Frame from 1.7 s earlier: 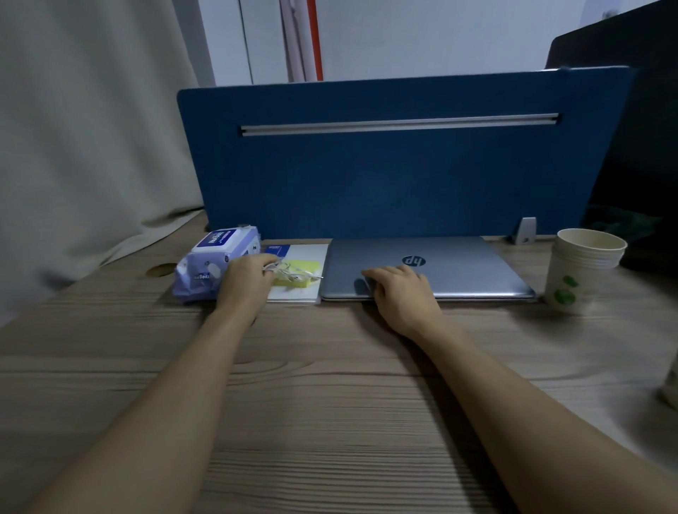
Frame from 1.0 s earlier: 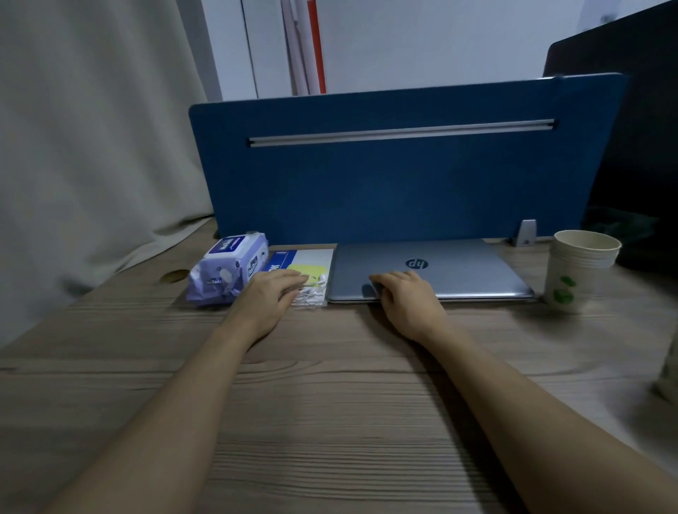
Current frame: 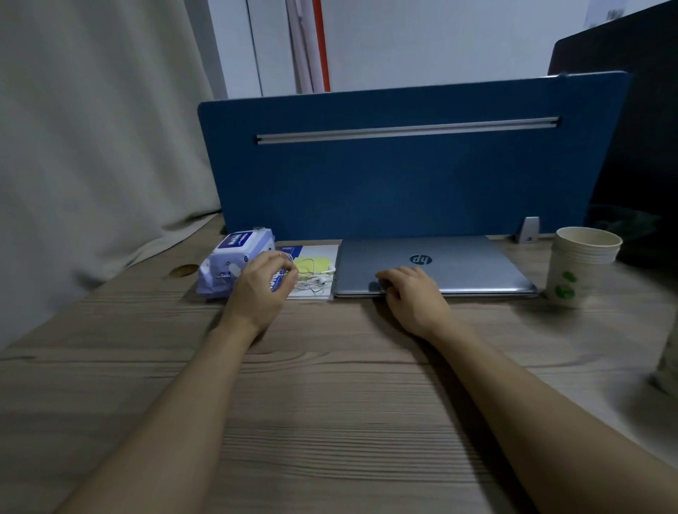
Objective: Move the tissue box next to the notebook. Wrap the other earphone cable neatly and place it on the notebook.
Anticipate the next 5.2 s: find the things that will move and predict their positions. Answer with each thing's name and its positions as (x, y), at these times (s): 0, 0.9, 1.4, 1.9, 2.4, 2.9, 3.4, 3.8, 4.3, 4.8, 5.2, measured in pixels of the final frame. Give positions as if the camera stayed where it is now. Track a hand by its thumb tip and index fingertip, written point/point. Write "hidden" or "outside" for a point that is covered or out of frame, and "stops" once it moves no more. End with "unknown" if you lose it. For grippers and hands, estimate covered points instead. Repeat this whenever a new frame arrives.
white wired earphones: (312, 283) (308, 283) (347, 305) (316, 313) (375, 313) (323, 318) (365, 335) (298, 325) (360, 289) (337, 316) (328, 314)
left hand: (294, 272)/(292, 276) (280, 264)/(285, 281) (351, 313)/(363, 325) (281, 278)/(289, 299) (372, 310)/(367, 321) (318, 298)/(313, 312) (378, 310)/(368, 270) (376, 301)/(383, 317) (344, 282)/(349, 310) (290, 257)/(301, 270) (293, 250)/(294, 256)
right hand: (392, 287)/(379, 276) (384, 292)/(370, 282) (346, 313)/(336, 305) (421, 287)/(427, 302) (392, 309)/(388, 323) (420, 301)/(412, 314) (406, 299)/(408, 299) (396, 301)/(397, 302) (421, 276)/(425, 276) (336, 324)/(346, 315) (324, 347)/(317, 346)

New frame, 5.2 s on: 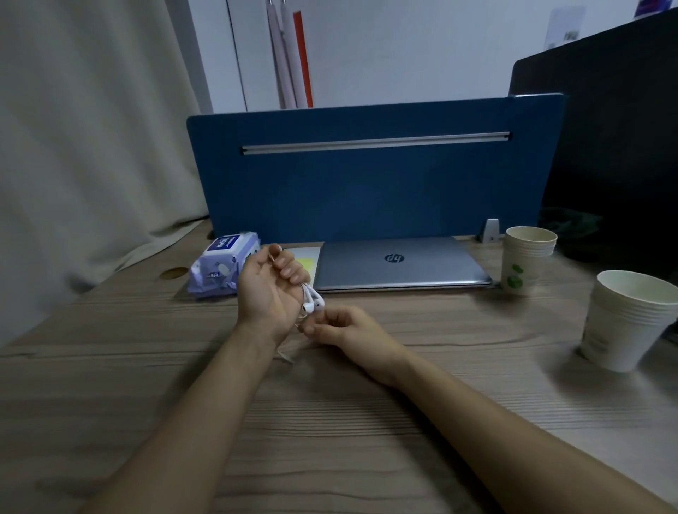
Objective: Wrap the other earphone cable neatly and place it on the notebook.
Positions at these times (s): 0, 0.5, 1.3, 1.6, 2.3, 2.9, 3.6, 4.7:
white wired earphones: (309, 303) (305, 302) (295, 323) (314, 324) (337, 302) (292, 300) (339, 300) (290, 295)
left hand: (278, 248)/(278, 253) (268, 244)/(278, 241) (288, 259)/(291, 253) (343, 289)/(332, 271) (342, 298)/(349, 310) (264, 258)/(276, 246) (338, 285)/(350, 315) (294, 269)/(300, 253)
right hand: (306, 332)/(300, 331) (299, 337)/(294, 339) (316, 335)/(312, 344) (330, 303)/(350, 306) (372, 274)/(384, 276) (315, 331)/(319, 339) (349, 282)/(365, 284) (311, 351)/(315, 355)

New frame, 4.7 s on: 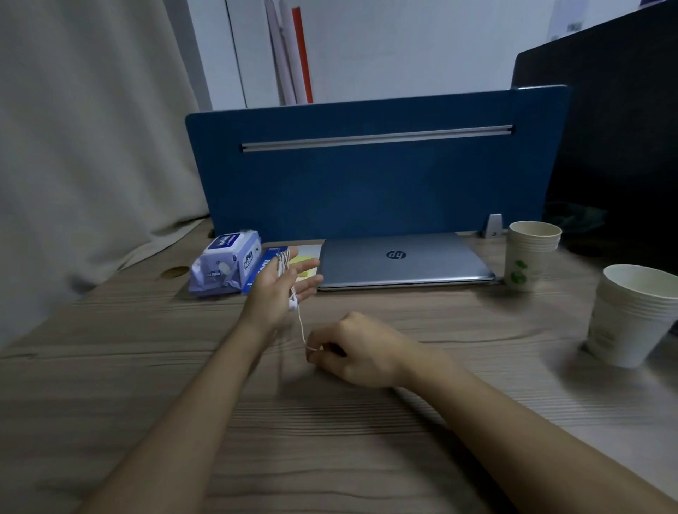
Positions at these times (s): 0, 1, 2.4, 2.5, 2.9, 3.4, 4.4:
white wired earphones: (290, 293) (301, 267) (336, 285) (330, 291) (324, 273) (293, 277) (335, 312)
left hand: (294, 266)/(300, 250) (283, 249)/(271, 266) (329, 274)/(339, 305) (331, 270)/(337, 308) (321, 260)/(334, 272) (283, 246)/(302, 249) (334, 292)/(316, 309)
right hand: (312, 349)/(316, 353) (368, 284)/(367, 294) (379, 246)/(369, 259) (387, 246)/(376, 257) (376, 269)/(368, 281) (308, 331)/(316, 335) (341, 308)/(339, 277)

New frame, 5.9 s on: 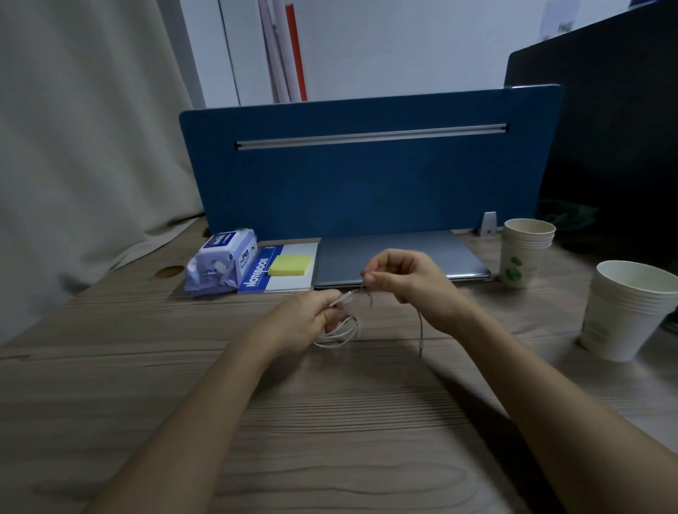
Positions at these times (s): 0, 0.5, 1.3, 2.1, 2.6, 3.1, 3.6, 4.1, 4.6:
white wired earphones: (341, 325) (343, 315) (344, 326) (346, 313) (335, 286) (338, 297) (358, 298) (324, 279) (357, 302)
left hand: (343, 309)/(343, 318) (341, 300)/(342, 309) (337, 313)/(343, 325) (338, 300)/(343, 301) (316, 286)/(319, 280) (322, 297)/(327, 294) (339, 294)/(347, 289) (311, 272)/(316, 267) (349, 301)/(357, 297)
right hand: (363, 278)/(366, 277) (342, 305)/(354, 303) (360, 305)/(356, 315) (358, 302)/(354, 314) (360, 292)/(357, 298) (359, 277)/(359, 279) (361, 281)/(367, 288) (314, 327)/(314, 330) (368, 264)/(373, 270)

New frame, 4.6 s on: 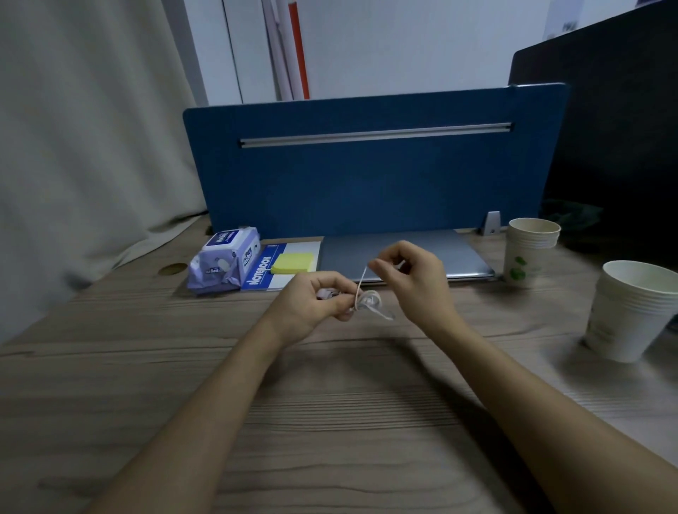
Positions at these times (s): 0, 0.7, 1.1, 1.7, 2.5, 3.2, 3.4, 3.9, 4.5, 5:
white wired earphones: (361, 300) (330, 269) (346, 299) (331, 263) (357, 317) (334, 262) (341, 267) (350, 273) (351, 272) (353, 279)
left hand: (353, 300)/(361, 295) (320, 267)/(320, 267) (338, 294)/(338, 294) (319, 266)/(318, 263) (350, 314)/(349, 311) (318, 265)/(322, 264) (326, 271)/(329, 269) (335, 278)/(337, 277) (339, 280)/(340, 278) (343, 284)/(346, 281)
right hand: (372, 263)/(377, 269) (335, 313)/(335, 323) (350, 273)/(351, 274) (345, 298)/(347, 310) (368, 280)/(367, 280) (353, 276)/(350, 279) (357, 279)/(355, 276) (366, 275)/(362, 275) (362, 273)/(361, 284) (359, 272)/(361, 289)

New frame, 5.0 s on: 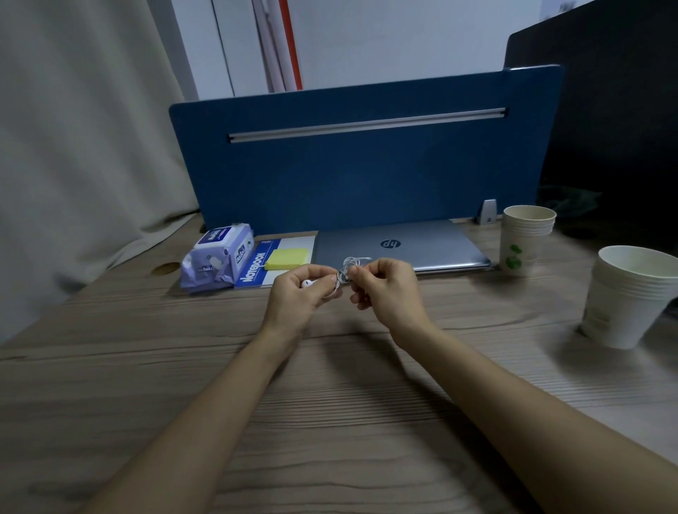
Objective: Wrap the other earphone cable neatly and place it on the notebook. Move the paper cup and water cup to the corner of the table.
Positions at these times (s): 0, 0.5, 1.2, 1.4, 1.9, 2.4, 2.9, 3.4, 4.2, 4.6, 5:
white wired earphones: (345, 273) (345, 273) (281, 268) stops
stack of white paper cups: (627, 297) (627, 297) (627, 297) (627, 297) (627, 297) (627, 297) (625, 293) (575, 163) (529, 213) (505, 209) (479, 197)
stack of paper cups with green leaf print: (524, 241) (524, 241) (524, 241) (524, 241) (524, 241) (524, 241) (524, 241) (524, 241) (524, 241) (504, 241) (477, 226)
left hand: (335, 278)/(338, 275) (335, 278)/(337, 275) (273, 265)/(275, 262) (277, 269)/(280, 261) (305, 291)/(311, 273) (471, 323)/(468, 304) (604, 301)/(585, 264) (563, 165)/(554, 146) (521, 214)/(512, 205) (473, 235)/(459, 223) (439, 244)/(433, 237)
right hand: (351, 266)/(353, 283) (346, 270)/(350, 285) (365, 268)/(357, 285) (364, 268)/(356, 286) (399, 280)/(394, 290) (551, 339)/(545, 349) (658, 308)/(665, 269) (593, 164)/(600, 134) (536, 226)/(545, 198) (505, 240)/(517, 217) (475, 234)/(487, 221)

